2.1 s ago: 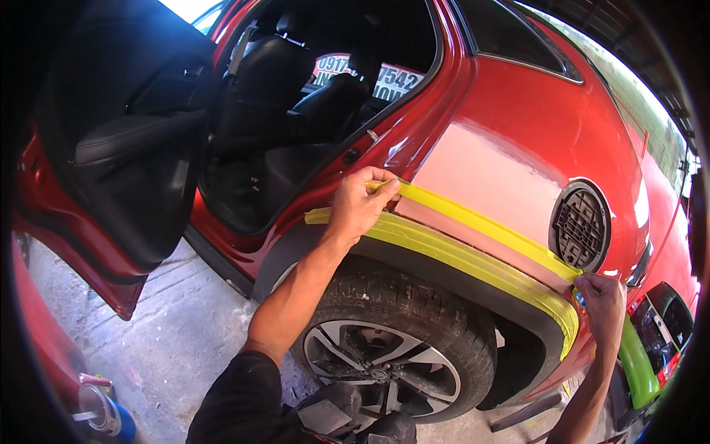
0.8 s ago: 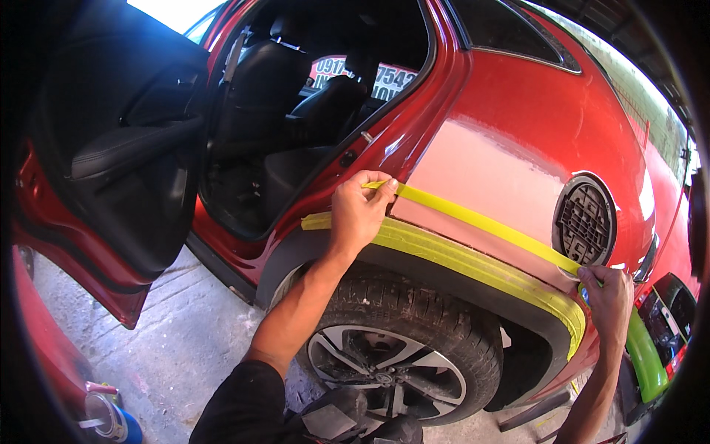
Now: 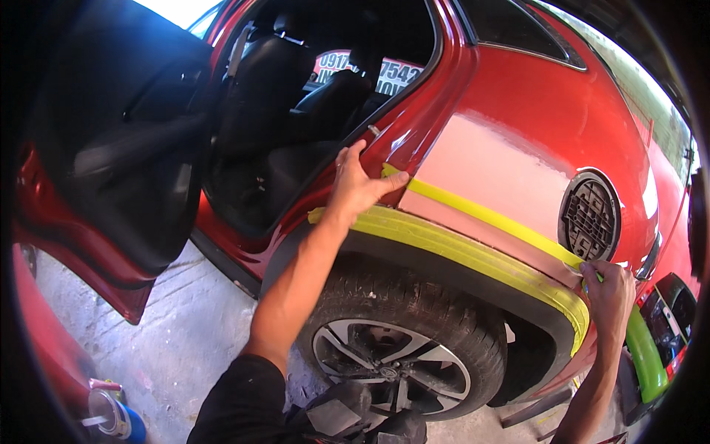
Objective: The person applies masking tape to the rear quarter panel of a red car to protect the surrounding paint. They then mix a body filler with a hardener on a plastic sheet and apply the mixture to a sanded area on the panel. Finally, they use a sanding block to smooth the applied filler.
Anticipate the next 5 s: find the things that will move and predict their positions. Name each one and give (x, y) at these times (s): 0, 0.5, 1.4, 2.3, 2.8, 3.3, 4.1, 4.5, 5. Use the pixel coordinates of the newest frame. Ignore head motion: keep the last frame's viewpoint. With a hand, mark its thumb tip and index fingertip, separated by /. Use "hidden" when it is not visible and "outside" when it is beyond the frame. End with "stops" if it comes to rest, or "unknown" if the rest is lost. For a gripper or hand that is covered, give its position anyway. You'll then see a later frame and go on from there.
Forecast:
strip of yellow masking tape: (490, 216) (502, 222) (496, 225) (499, 227) (499, 229) (497, 227) stops
left hand: (405, 179)/(360, 144) (413, 187)/(406, 174) (434, 233)/(421, 187) (436, 230)/(423, 185) unknown

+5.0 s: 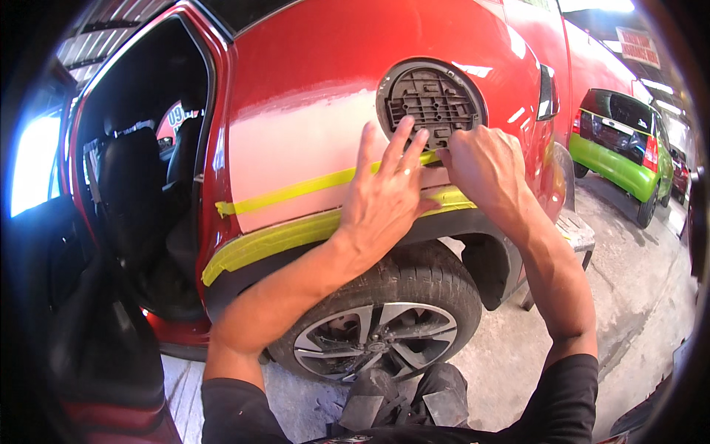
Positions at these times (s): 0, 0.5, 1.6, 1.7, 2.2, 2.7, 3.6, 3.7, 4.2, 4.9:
yellow masking tape roll: hidden hidden (459, 187) (454, 185) (494, 187) (485, 216) (470, 253) (454, 254) (392, 255) (392, 255)
strip of yellow masking tape: (331, 180) (319, 181) (318, 184) (316, 186) (330, 178) (333, 178) (336, 174) (328, 179) stops
left hand: (431, 207)/(417, 156) (456, 211)/(432, 162) (463, 207)/(439, 162) (462, 200)/(438, 157) (459, 208)/(441, 148) (453, 210)/(446, 159) (469, 228)/(452, 170) (433, 237)/(404, 177) (286, 243)/(240, 215) (292, 231)/(258, 200)
right hand: (457, 160)/(464, 161) (459, 152)/(461, 149) (457, 156)/(459, 149) (456, 160)/(458, 152) (464, 155)/(475, 155) (470, 162)/(477, 154) (448, 280)/(447, 260) (406, 270)/(398, 256) (367, 292)/(373, 261) (391, 195)/(415, 146)

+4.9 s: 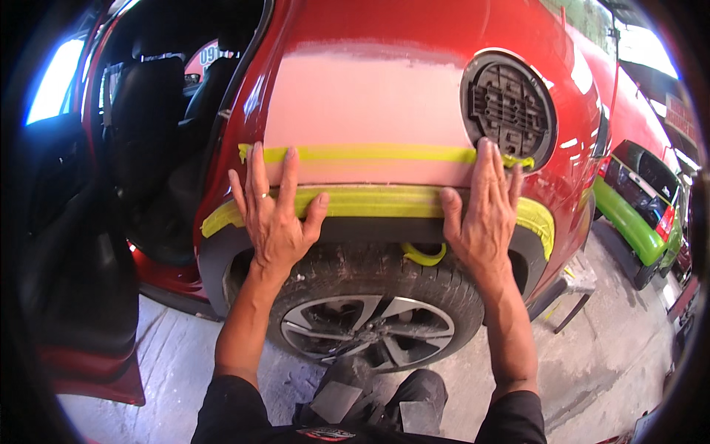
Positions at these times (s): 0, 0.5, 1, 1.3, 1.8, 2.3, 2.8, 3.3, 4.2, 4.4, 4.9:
large metal filler spreader: (334, 402) (334, 402) (352, 397) (372, 373) (392, 357) (368, 361) (383, 363) (355, 356) (304, 342) (295, 370) (276, 440)
small metal filler spreader: (418, 417) (418, 417) (429, 409) (426, 375) (409, 354) (401, 369) (401, 360) (392, 359) (338, 367) (327, 360) (296, 374)
left hand: (324, 197)/(294, 152) (341, 339)/(338, 318) (351, 387)/(352, 382) (373, 369)/(381, 354) (398, 366)/(405, 349) (361, 344)/(359, 336) (386, 351)/(400, 347) (372, 363)/(376, 345) (309, 347)/(309, 349) (330, 397)/(304, 374) (256, 435)/(254, 434)
right hand: (448, 188)/(489, 144) (453, 362)/(461, 348) (442, 411)/(444, 407) (426, 396)/(432, 368) (406, 365)/(416, 346) (401, 374)/(410, 354) (386, 374)/(397, 350) (380, 378)/(388, 358) (336, 368)/(328, 373) (325, 347)/(319, 357) (290, 366)/(281, 364)

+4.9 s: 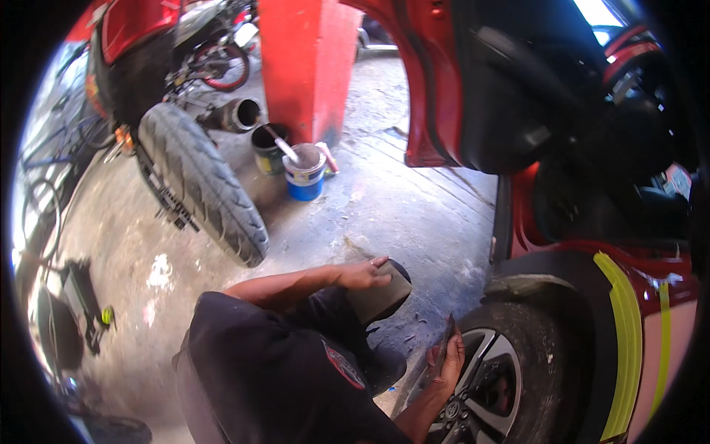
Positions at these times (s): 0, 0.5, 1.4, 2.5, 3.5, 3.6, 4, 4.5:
large metal filler spreader: (379, 293) (342, 235) (350, 301) (379, 179) (312, 182) (299, 191) (328, 186) (326, 154)
small metal filler spreader: (446, 337) (428, 308) (437, 267) (388, 202) (324, 187) (309, 194) (342, 202) (350, 174)
left hand: (392, 277)/(387, 273) (342, 227)/(348, 222) (372, 283)/(378, 283) (381, 203)/(383, 201) (330, 194)/(333, 203) (316, 196)/(326, 200) (332, 195)/(341, 194) (342, 165)/(345, 173)
right hand: (455, 334)/(455, 323) (451, 302)/(449, 297) (429, 273)/(437, 267) (401, 202)/(396, 198) (377, 203)/(377, 200) (352, 191)/(352, 175) (346, 213)/(341, 194) (381, 181)/(382, 183)

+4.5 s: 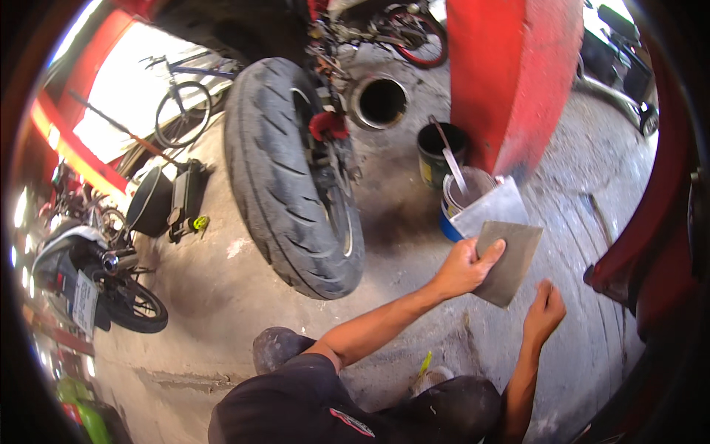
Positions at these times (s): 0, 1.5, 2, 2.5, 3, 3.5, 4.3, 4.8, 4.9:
large metal filler spreader: (488, 211) (420, 247) (411, 230) (412, 222) (390, 218) (399, 218) (423, 212) stops
small metal filler spreader: (506, 262) (430, 267) (427, 250) (428, 240) (416, 237) (426, 239) (439, 246) stops
long flat mixing stick: (455, 170) hidden hidden hidden (512, 197) (536, 199) (510, 257) (506, 261) (517, 251)
left hand: (502, 243)/(500, 254) (430, 265)/(429, 273) (424, 240)/(428, 240) (427, 236)/(426, 237) (397, 227)/(409, 234) (408, 224)/(421, 227) (425, 218)/(436, 221) (425, 222)/(434, 224) (426, 225)/(435, 225)
right hand: (541, 284)/(541, 284) (463, 170)/(470, 167) (492, 179)/(497, 183) (498, 180)/(502, 180) (554, 203)/(546, 203) (604, 231)/(594, 222) (588, 277)/(577, 268) (577, 292)/(577, 274) (589, 287)/(587, 268)

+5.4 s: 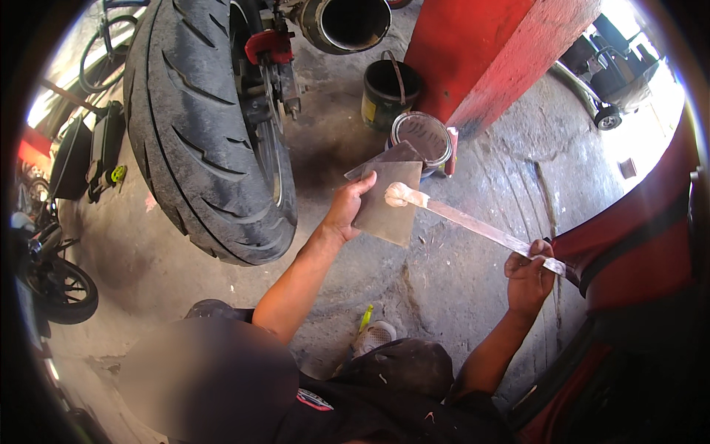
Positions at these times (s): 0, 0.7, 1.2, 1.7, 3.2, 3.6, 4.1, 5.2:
large metal filler spreader: (385, 159) (382, 157) (401, 174) (376, 170) (387, 176) (405, 178) (414, 178) (441, 204)
small metal filler spreader: (388, 202) (384, 203) (378, 208) (388, 208) (397, 220) (407, 224) (418, 231) (435, 251)
long flat mixing stick: (484, 229) (476, 231) (465, 239) (491, 206) (428, 120) stops
red hardener tube: (451, 152) (451, 152) (451, 152) (451, 152) (458, 253) (463, 269) (464, 269) (475, 268)
left hand: (375, 172)/(389, 174) (370, 172)/(383, 174) (369, 179)/(384, 189) (376, 184)/(384, 186) (382, 202)/(388, 199) (397, 202)/(404, 201) (412, 209)/(421, 207) (438, 235)/(442, 234)
right hand: (542, 260)/(536, 244) (520, 265)/(519, 250) (504, 283)/(506, 271) (546, 264)/(540, 247) (452, 243)/(453, 240) (459, 260)/(456, 249) (458, 260)/(454, 251) (463, 264)/(459, 267)

